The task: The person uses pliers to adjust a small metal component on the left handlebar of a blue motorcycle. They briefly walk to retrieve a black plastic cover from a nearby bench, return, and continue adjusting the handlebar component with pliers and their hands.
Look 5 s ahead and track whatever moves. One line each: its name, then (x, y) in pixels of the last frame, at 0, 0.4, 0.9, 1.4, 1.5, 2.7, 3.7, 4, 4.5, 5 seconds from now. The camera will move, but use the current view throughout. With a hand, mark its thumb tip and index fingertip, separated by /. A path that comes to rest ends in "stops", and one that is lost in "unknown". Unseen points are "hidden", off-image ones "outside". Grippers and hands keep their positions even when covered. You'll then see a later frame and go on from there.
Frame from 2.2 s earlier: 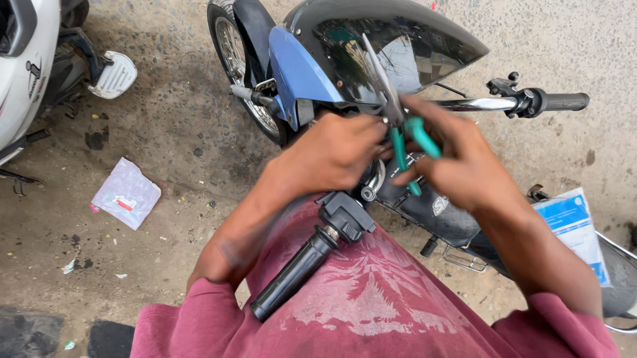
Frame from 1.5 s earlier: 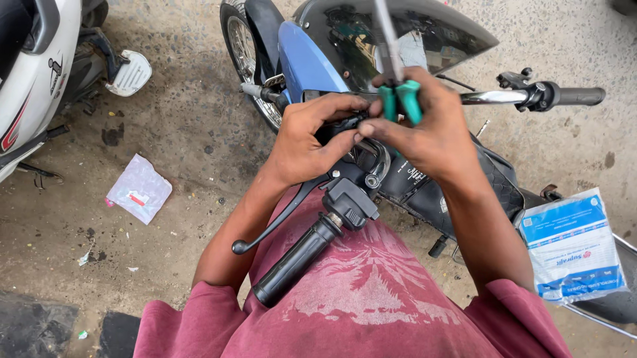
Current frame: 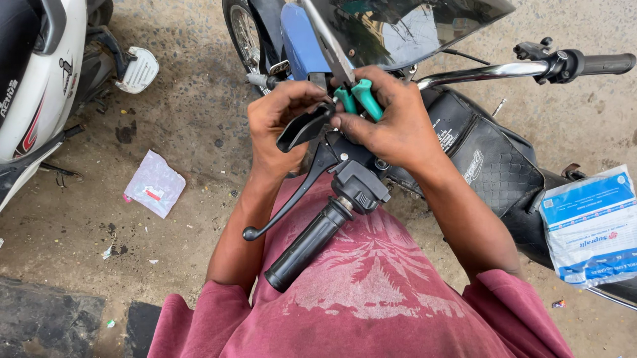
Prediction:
green-handled needle-nose pliers: (347, 78) (362, 76) (475, 145) (486, 142) stops
black clutch cable with metal tip and rubber cover: (309, 123) (318, 106) (303, 103) (290, 102) (292, 104) (274, 151) (290, 146) (288, 143) (300, 131) (333, 111)
left hand: (325, 110)/(320, 92) (275, 77)/(269, 59) (306, 111)/(313, 85) (266, 121)/(273, 113) (268, 124)/(275, 116) (287, 158)/(281, 140) (287, 160)/(287, 140) (289, 153)/(286, 134) (302, 138)/(299, 125) (333, 116)/(321, 118)
right hand: (338, 120)/(340, 82) (350, 99)/(351, 69) (455, 149)/(482, 141) (406, 119)/(407, 107) (351, 113)/(349, 92) (302, 139)/(286, 131) (304, 136)/(307, 125) (306, 142)/(299, 127) (323, 130)/(314, 115) (346, 100)/(343, 94)

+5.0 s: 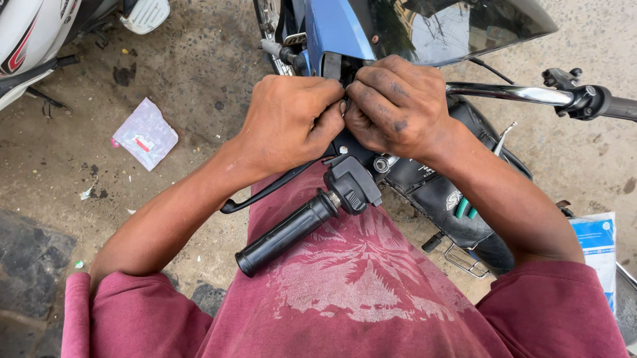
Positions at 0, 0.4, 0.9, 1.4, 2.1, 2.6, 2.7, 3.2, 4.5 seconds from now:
black clutch cable with metal tip and rubber cover: (340, 103) (346, 95) (356, 92) (344, 116) (317, 99) (295, 106) (294, 107) (291, 112) (281, 124)
left hand: (339, 108)/(326, 108) (341, 106)/(336, 98) (348, 105)/(348, 96) (349, 119)/(350, 109) (331, 115)/(323, 85) (302, 121)/(288, 100) (299, 121)/(285, 102) (294, 124)/(278, 109) (277, 129)/(278, 126)
right hand: (357, 94)/(355, 87) (367, 87)/(361, 80) (387, 77)/(387, 73) outside (350, 99)/(340, 79) (321, 99)/(325, 92) (318, 99)/(319, 94) (315, 105)/(312, 99) (317, 119)/(302, 113)

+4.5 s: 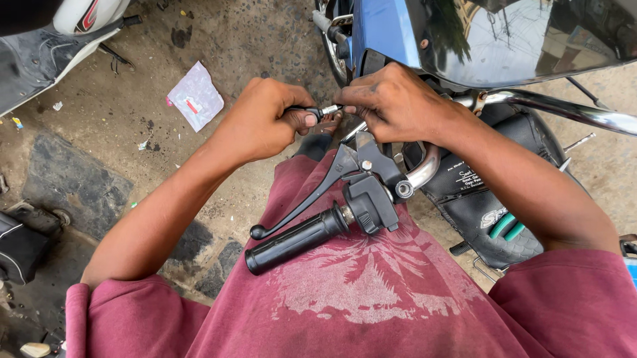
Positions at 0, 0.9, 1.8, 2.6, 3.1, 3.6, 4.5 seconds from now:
left hand: (313, 118)/(315, 114) (305, 112)/(313, 122) (320, 116)/(316, 101) (290, 110)/(303, 92) (302, 126)/(307, 99) (307, 130)/(312, 110) (312, 120)/(313, 117)
right hand: (358, 111)/(342, 102) (358, 112)/(340, 101) (358, 118)/(342, 109) (347, 103)/(341, 100) (348, 106)/(341, 102) (362, 125)/(343, 111) (354, 132)/(345, 113)

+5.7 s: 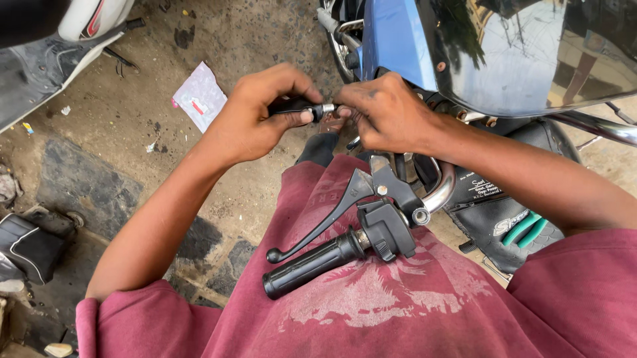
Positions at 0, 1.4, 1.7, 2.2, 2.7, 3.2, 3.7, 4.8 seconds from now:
black clutch cable with metal tip and rubber cover: (313, 110) (319, 115) (327, 125) (315, 124) (321, 127) (328, 117) (344, 118) (380, 86)
left hand: (307, 116)/(313, 97) (311, 123)/(313, 112) (323, 133)/(321, 124) (311, 129)/(314, 117) (320, 127)/(331, 126) (330, 118)/(328, 100) (353, 108)/(344, 107) (376, 66)/(369, 63)
right hand: (360, 114)/(348, 107) (362, 123)/(343, 111) (362, 139)/(352, 121) (361, 127)/(344, 118) (363, 137)/(352, 120) (360, 145)/(351, 120) (373, 116)/(376, 116) (394, 90)/(383, 92)

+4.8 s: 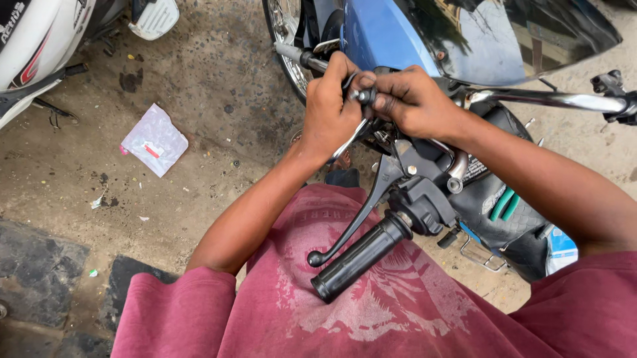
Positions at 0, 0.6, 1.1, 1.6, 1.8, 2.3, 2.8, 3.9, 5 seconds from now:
black clutch cable with metal tip and rubber cover: (363, 96) (362, 85) (352, 78) (387, 65) (383, 72) (385, 61) (371, 110) (373, 73) (379, 127)
left hand: (357, 79)/(352, 76) (354, 82)/(358, 70) (340, 71)/(345, 58) (375, 69)/(374, 48) (378, 77)/(373, 56) (378, 72)/(367, 61) (385, 87)/(377, 102) (368, 17)/(362, 58) (377, 75)/(376, 102)
right hand: (375, 99)/(366, 102) (373, 96)/(378, 107) (373, 94)/(365, 91) (381, 78)/(373, 95) (382, 81)/(383, 100) (387, 83)/(386, 86) (383, 107)/(379, 97) (371, 77)/(353, 68) (388, 109)/(383, 111)

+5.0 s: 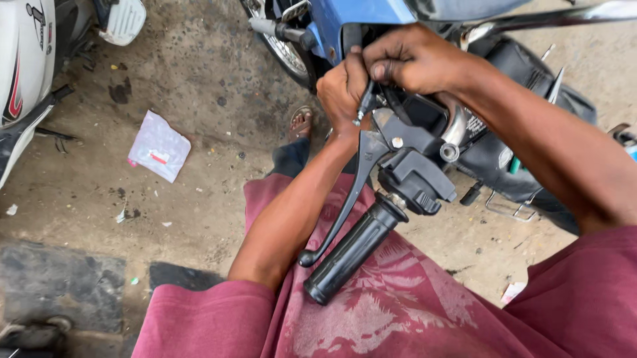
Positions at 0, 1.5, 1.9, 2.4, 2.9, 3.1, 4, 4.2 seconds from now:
black clutch cable with metal tip and rubber cover: (367, 97) (347, 49) (357, 46) (419, 61) (425, 85) (424, 88) (418, 100) (419, 99)
left hand: (354, 40)/(361, 70) (350, 65)/(352, 44) (361, 57)/(360, 45) (411, 66)/(428, 26) (411, 90)/(427, 61) (413, 92)/(426, 64) (407, 95)/(419, 79) (408, 93)/(417, 75)
right hand: (373, 75)/(369, 79) (362, 35)/(360, 46) (364, 40)/(355, 42) (431, 70)/(426, 46) (442, 97)/(440, 70) (433, 99)/(435, 74) (428, 99)/(430, 83) (431, 99)/(441, 79)

